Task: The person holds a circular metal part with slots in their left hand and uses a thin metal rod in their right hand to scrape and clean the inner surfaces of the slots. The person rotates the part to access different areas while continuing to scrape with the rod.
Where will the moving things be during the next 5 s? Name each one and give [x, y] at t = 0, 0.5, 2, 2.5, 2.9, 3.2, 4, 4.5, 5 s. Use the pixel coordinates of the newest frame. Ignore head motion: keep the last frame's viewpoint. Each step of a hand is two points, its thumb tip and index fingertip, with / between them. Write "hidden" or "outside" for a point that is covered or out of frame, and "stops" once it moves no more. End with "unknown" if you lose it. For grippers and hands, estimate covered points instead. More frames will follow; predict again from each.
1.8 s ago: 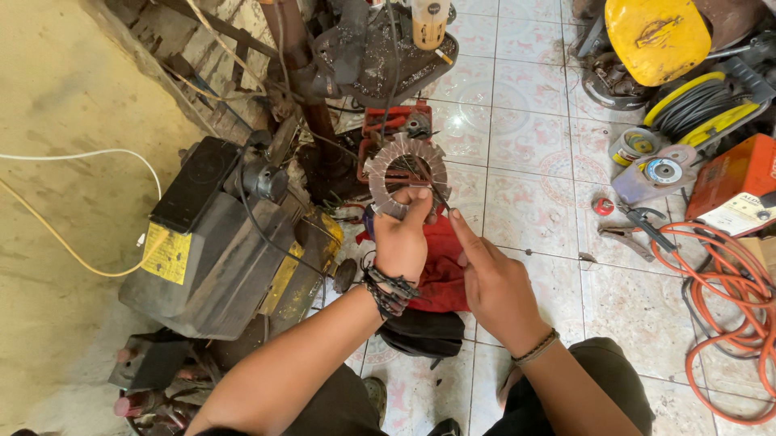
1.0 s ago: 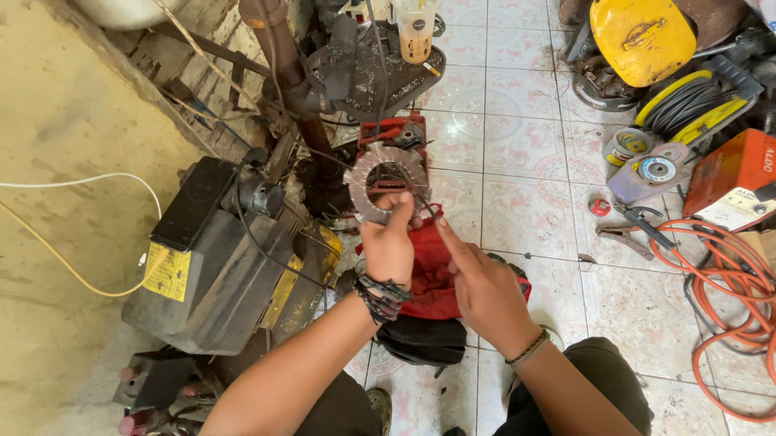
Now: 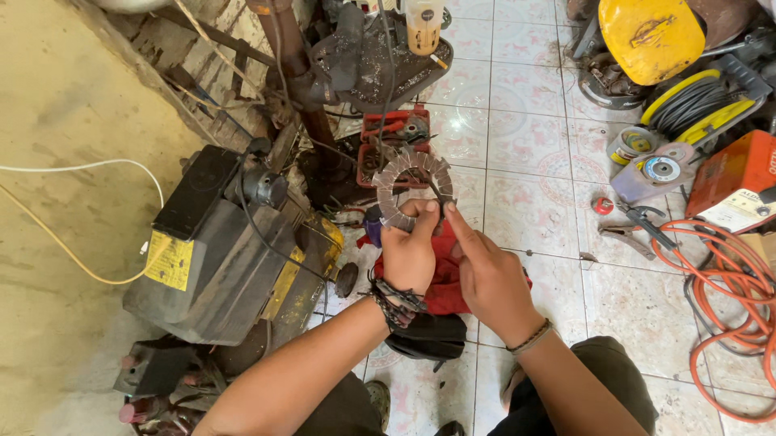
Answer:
slotted metal clutch ring: [412, 190] [383, 173] [388, 176] [406, 185] [399, 184] [408, 190] [370, 157] [396, 169] [394, 165]
left hand: [426, 200]/[427, 215] [405, 188]/[409, 201] [411, 192]/[416, 200] [423, 200]/[426, 213] [419, 196]/[422, 211] [420, 203]/[427, 220] [391, 176]/[396, 193] [411, 177]/[422, 195] [414, 179]/[420, 190]
right hand: [472, 255]/[446, 209] [470, 264]/[443, 218] [470, 259]/[444, 215] [472, 256]/[447, 212] [472, 258]/[446, 213] [469, 255]/[443, 210] [488, 261]/[472, 222] [484, 255]/[461, 218] [475, 260]/[458, 215]

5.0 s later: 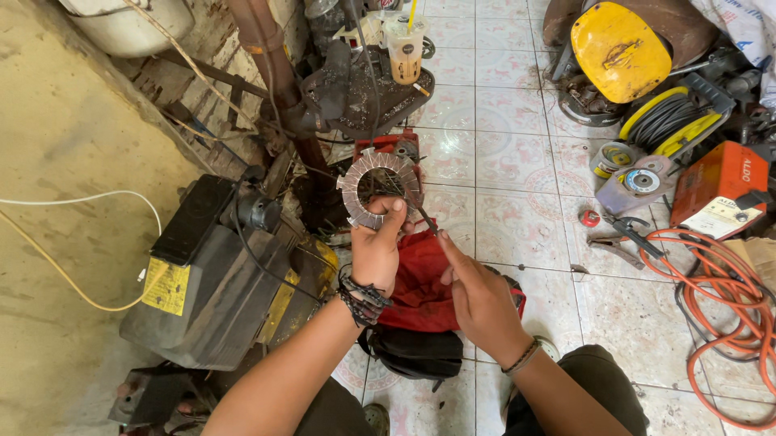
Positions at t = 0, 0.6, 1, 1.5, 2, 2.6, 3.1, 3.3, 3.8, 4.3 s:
slotted metal clutch ring: [381, 189] [365, 187] [357, 184] [358, 185] [360, 187] [361, 184] [361, 185] [383, 196] [355, 184] [360, 183]
left hand: [400, 202]/[406, 212] [387, 197]/[395, 205] [379, 194]/[384, 204] [379, 194]/[385, 205] [378, 195]/[381, 208] [377, 198]/[378, 209] [379, 208]/[388, 214] [402, 209]/[394, 242] [373, 198]/[382, 211] [378, 199]/[385, 210]

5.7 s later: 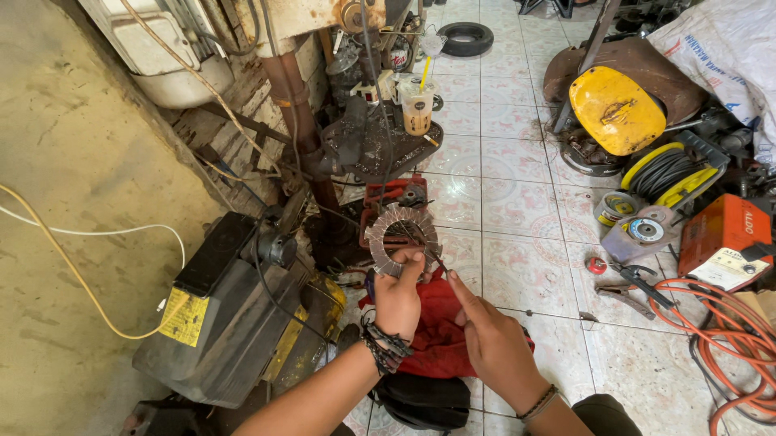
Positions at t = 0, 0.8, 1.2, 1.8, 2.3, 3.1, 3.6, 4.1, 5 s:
slotted metal clutch ring: [403, 240] [382, 230] [405, 241] [405, 241] [346, 219] [392, 228] [380, 226] [400, 238] [378, 232]
thin metal rod: [436, 258] [431, 261] [435, 257] [437, 256] [421, 263] [444, 256] [431, 263] [437, 261] [428, 261]
left hand: [418, 254]/[421, 267] [398, 242]/[403, 254] [419, 255]/[424, 268] [420, 255]/[424, 267] [365, 228]/[365, 242] [405, 243]/[412, 252] [395, 237]/[392, 250] [417, 253]/[418, 260] [397, 246]/[400, 252]

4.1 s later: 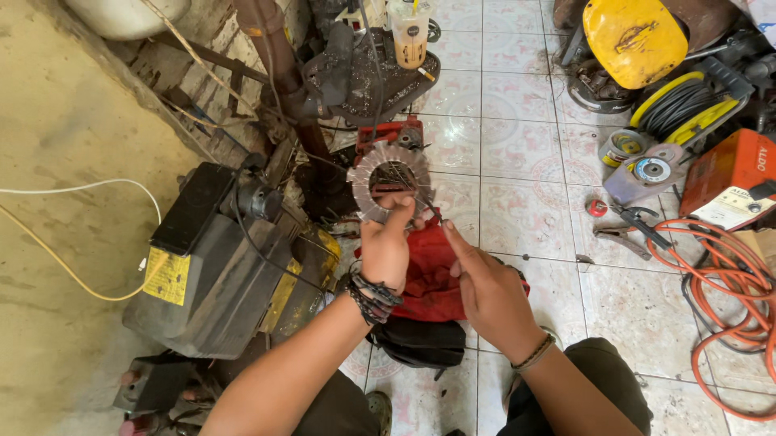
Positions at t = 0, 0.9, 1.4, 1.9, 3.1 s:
slotted metal clutch ring: [390, 183] [366, 176] [368, 176] [355, 168] [408, 193]
left hand: [410, 199]/[411, 206] [387, 192]/[390, 199] [389, 193]/[393, 201] [375, 182]/[378, 199] [427, 211]/[429, 218]

